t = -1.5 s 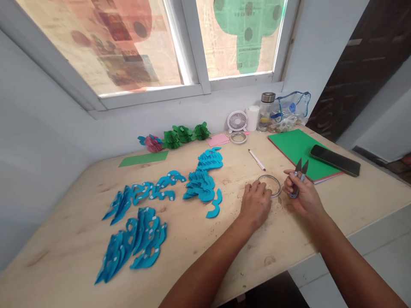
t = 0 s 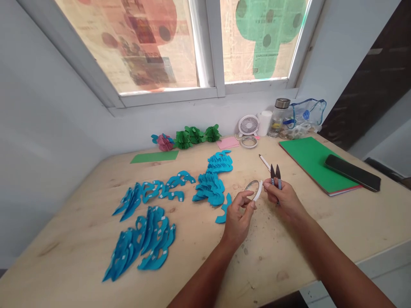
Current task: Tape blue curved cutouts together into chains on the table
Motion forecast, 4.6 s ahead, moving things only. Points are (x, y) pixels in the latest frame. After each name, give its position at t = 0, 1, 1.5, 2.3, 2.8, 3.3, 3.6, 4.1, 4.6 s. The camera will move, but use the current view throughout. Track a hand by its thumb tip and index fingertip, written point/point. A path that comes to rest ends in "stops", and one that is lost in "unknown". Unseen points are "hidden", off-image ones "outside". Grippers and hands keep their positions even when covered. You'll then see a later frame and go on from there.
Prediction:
thin white tape roll: (254, 191) (253, 196) (245, 194) (245, 196) (244, 198) (242, 199) (245, 197) stops
blue-handled snips: (276, 182) (282, 184) (277, 182) (266, 190) stops
left hand: (254, 203)/(253, 194) (251, 204)/(254, 191) (244, 199)/(247, 189) (246, 200)/(249, 191) stops
right hand: (263, 183)/(265, 186) (266, 187)/(269, 189) (277, 176)/(266, 180) (264, 183)/(258, 197) (263, 184)/(260, 198) (263, 185)/(262, 198) (261, 186)/(259, 197) stops

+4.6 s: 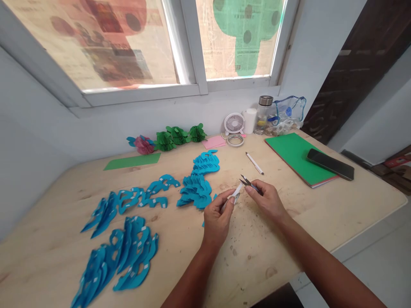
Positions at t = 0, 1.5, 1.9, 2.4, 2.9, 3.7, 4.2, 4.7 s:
thin white tape roll: (232, 199) (234, 201) (235, 200) (233, 198) (234, 198) (240, 179) (254, 181) (254, 181)
blue-handled snips: (252, 187) (250, 189) (250, 189) (249, 191) (249, 191) (260, 187) (254, 188) (239, 200)
left hand: (234, 200)/(235, 191) (236, 201)/(238, 192) (236, 199)/(238, 192) (231, 196)/(233, 188) (232, 197)/(233, 188) (254, 189)/(255, 180) (239, 198)/(242, 193) (220, 202)/(221, 193)
right hand: (246, 187)/(246, 194) (243, 191)/(244, 197) (244, 191)/(246, 196) (242, 193)/(243, 198) (243, 191)/(248, 201) (254, 188)/(257, 185) (250, 190)/(253, 187) (235, 204)/(240, 198)

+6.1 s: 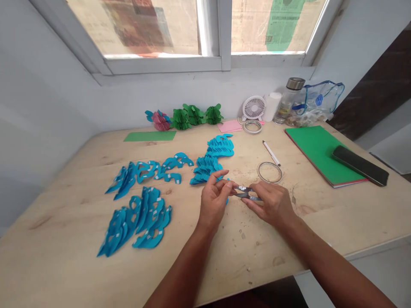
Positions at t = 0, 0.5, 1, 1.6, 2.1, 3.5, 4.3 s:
blue-handled snips: (248, 193) (247, 195) (248, 195) (247, 195) (249, 195) (249, 199) (264, 179)
left hand: (234, 182)/(229, 173) (236, 184)/(229, 172) (237, 186)/(226, 170) (234, 186)/(222, 165) (237, 191)/(245, 172) (237, 193)/(248, 173) (228, 185)/(226, 167)
right hand: (244, 199)/(251, 194) (244, 200)/(250, 194) (242, 200)/(250, 195) (243, 200)/(250, 196) (244, 198)/(252, 197) (243, 202)/(249, 199) (260, 183)/(266, 183)

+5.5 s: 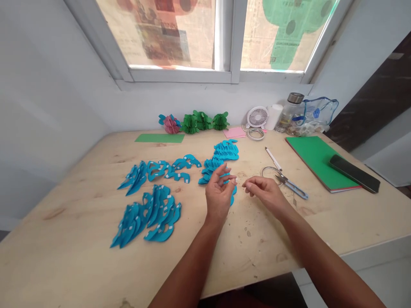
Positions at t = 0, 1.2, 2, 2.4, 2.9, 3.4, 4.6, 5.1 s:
blue curved paper cutout: (234, 190) (234, 190) (233, 192) (232, 195) (235, 192) (236, 187) (235, 184) (236, 181)
left hand: (236, 179)/(227, 165) (246, 187)/(239, 168) (216, 176)/(209, 166) (217, 177)/(210, 167) (221, 178)/(213, 167) (230, 176)/(222, 169) (234, 181)/(221, 162) (234, 180)/(220, 163)
right hand: (247, 183)/(245, 190) (250, 183)/(253, 190) (233, 201)/(227, 185) (234, 201)/(224, 187) (241, 194)/(233, 179) (244, 192)/(240, 175) (241, 192)/(244, 172) (242, 191)/(246, 171)

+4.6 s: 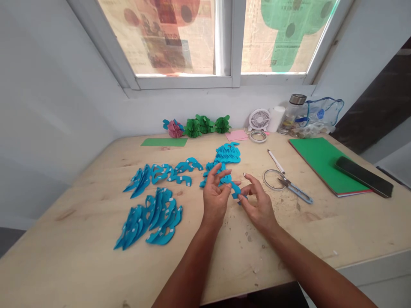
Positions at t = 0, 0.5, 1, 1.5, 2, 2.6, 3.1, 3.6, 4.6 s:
left hand: (234, 184)/(221, 165) (233, 183)/(220, 166) (234, 184)/(220, 167) (232, 188)/(225, 167) (237, 189)/(241, 170) (238, 192)/(242, 171) (236, 190)/(236, 170) (237, 190)/(240, 171) (239, 191)/(245, 173)
right hand: (241, 196)/(244, 175) (242, 194)/(246, 174) (242, 193)/(245, 175) (245, 190)/(243, 190) (243, 192)/(242, 196) stops

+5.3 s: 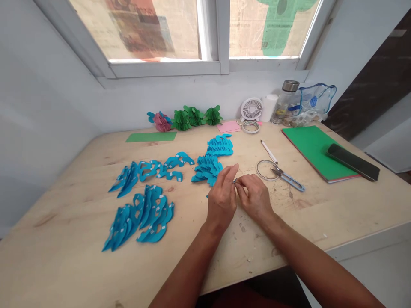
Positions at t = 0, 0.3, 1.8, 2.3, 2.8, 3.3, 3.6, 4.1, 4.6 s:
blue curved paper cutout: (235, 182) hidden (232, 184) (235, 186) (239, 185) (240, 184) (240, 182) (229, 176) (229, 176)
left hand: (232, 184)/(237, 166) (231, 184)/(240, 168) (228, 184)/(228, 163) (231, 184)/(227, 163) (235, 185)/(227, 163) (238, 189)/(243, 166) (237, 190)/(240, 166) (236, 183)/(220, 159) (237, 181)/(218, 159)
right hand: (238, 184)/(236, 190) (237, 185)/(236, 191) (238, 184)/(234, 179) (237, 182)/(237, 184) (241, 178)/(242, 183) (242, 177)/(243, 182) (244, 174)/(242, 178) (245, 176)/(241, 174) (242, 178)/(240, 179)

